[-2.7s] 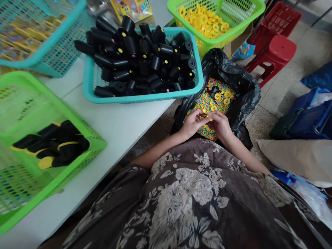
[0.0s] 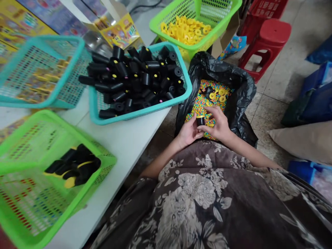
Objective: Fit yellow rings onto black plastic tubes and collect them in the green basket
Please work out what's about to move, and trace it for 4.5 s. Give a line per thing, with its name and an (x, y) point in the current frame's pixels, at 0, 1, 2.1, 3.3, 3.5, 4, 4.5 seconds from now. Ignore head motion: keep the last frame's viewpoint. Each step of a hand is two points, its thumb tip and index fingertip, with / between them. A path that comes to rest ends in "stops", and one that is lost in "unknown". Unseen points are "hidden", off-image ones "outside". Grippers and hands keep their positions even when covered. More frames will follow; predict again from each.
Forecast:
black plastic tube: (200, 122) (200, 126) (200, 122) hidden hidden (202, 130) (199, 129)
yellow plastic ring: (200, 117) hidden (203, 119) (203, 122) (203, 123) (200, 136) (198, 135)
left hand: (198, 107)/(202, 122) (204, 116)/(197, 120) (205, 122)/(200, 117) (203, 122)/(200, 121) (204, 124)/(201, 122) (203, 140)/(205, 125) (200, 139)/(201, 124)
right hand: (197, 130)/(200, 110) (191, 129)/(195, 122) (201, 117)/(205, 118) (198, 123)/(205, 125) (198, 124)/(205, 125) (199, 138)/(208, 130) (197, 138)/(203, 128)

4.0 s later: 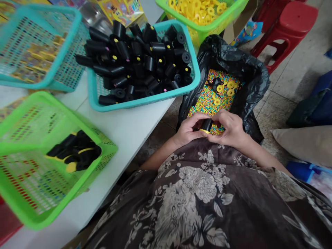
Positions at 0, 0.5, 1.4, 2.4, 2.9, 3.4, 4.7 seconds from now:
black plastic tube: (207, 125) (204, 124) (206, 121) (207, 115) (207, 115) (205, 123) hidden
yellow plastic ring: (204, 131) (203, 131) (207, 128) (214, 113) (213, 114) (209, 118) hidden
left hand: (208, 137)/(210, 120) (205, 135)/(206, 118) (206, 124)/(206, 122) (210, 116)/(205, 115) (204, 108)/(201, 117) (208, 117)/(207, 113) (160, 75)/(151, 80)
right hand: (203, 134)/(213, 125) (201, 134)/(208, 123) (204, 126)/(210, 124) (210, 118)/(210, 112) (208, 119)/(208, 111) (211, 119)/(206, 104) (219, 110)/(219, 109)

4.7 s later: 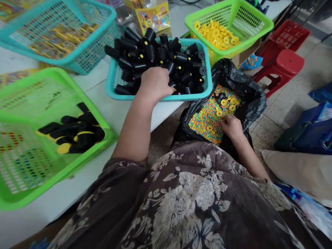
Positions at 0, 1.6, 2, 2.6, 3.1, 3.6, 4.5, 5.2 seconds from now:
left hand: (174, 81)/(166, 83) (205, 127)/(204, 125) (211, 123)/(207, 118) (202, 125)/(201, 119) (208, 127)/(207, 122) (211, 126)/(208, 124) (213, 121)/(210, 121) (211, 113)/(205, 120)
right hand: (220, 121)/(220, 120) (204, 120)/(207, 122) (207, 116)/(209, 123) (212, 131)/(211, 128) (211, 119)/(212, 120) (208, 118)/(210, 122) (210, 117)/(212, 121) (210, 117)/(212, 119)

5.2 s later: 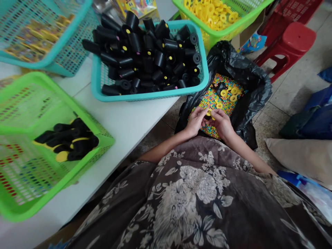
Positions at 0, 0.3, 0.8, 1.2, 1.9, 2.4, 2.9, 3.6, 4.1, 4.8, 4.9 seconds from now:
black plastic tube: (207, 118) (207, 118) (207, 118) (207, 118) (182, 121) (155, 124) (77, 147) hidden hidden hidden hidden
yellow plastic ring: (209, 113) (210, 114) (213, 116) (209, 114) (213, 117) (159, 118) hidden hidden hidden hidden hidden
black plastic tube: hidden hidden hidden hidden hidden hidden (217, 57) (209, 123) (203, 117) stops
left hand: (210, 106)/(205, 115) (212, 110)/(206, 116) (213, 114)/(204, 120) (209, 107)/(206, 115) (215, 116)/(208, 120) (172, 120)/(160, 120) (151, 129)/(138, 120) (204, 124)/(205, 126) (208, 121)/(205, 117) (209, 122)/(204, 120) (210, 123)/(205, 121)

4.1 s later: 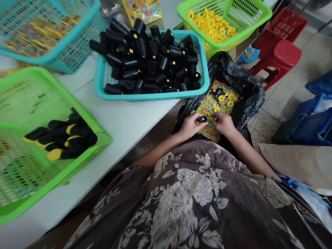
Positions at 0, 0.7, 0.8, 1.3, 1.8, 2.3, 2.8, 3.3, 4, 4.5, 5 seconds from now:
black plastic tube: (202, 120) (202, 121) (201, 122) (200, 122) hidden hidden hidden (57, 122) hidden hidden hidden
yellow plastic ring: hidden (209, 118) (207, 120) (206, 120) (208, 118) (205, 116) (205, 118) (74, 115) hidden hidden hidden
left hand: (207, 123)/(204, 120) (207, 125)/(203, 122) (208, 125)/(203, 123) (210, 123)/(203, 124) (210, 115)/(205, 120) (207, 112)/(201, 118) (209, 112)/(201, 120) (81, 115)/(80, 119) (186, 117)/(181, 119) (197, 120)/(195, 122) (195, 121)/(197, 120)
right hand: (209, 121)/(209, 117) (206, 113)/(212, 115) (205, 116)/(211, 118) (203, 117)/(208, 120) (206, 114)/(211, 117) (202, 120)/(204, 110) (201, 121)/(199, 118) (203, 83)/(203, 83) (184, 79)/(189, 78) (185, 71)/(182, 65) (214, 116)/(213, 109)

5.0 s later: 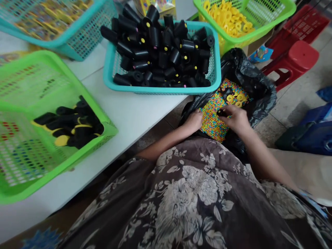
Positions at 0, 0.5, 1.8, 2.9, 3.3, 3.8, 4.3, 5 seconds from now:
black plastic tube: (223, 113) (213, 119) (207, 119) (211, 122) (213, 122) hidden hidden hidden
yellow plastic ring: hidden hidden (213, 121) (215, 120) (217, 118) (215, 114) (211, 111) (213, 116)
left hand: (200, 119)/(202, 119) (206, 120)/(210, 120) (213, 123)/(210, 120) (218, 112)/(209, 119) (220, 111)/(210, 119) (217, 108)/(210, 115) (213, 106)/(206, 114) (217, 115)/(208, 119)
right hand: (220, 116)/(220, 109) (213, 122)/(212, 118) (210, 116)/(212, 120) (214, 113)/(214, 116) (217, 113)/(216, 115) (218, 110)/(217, 114) (214, 116)/(212, 112) (211, 115)/(214, 117)

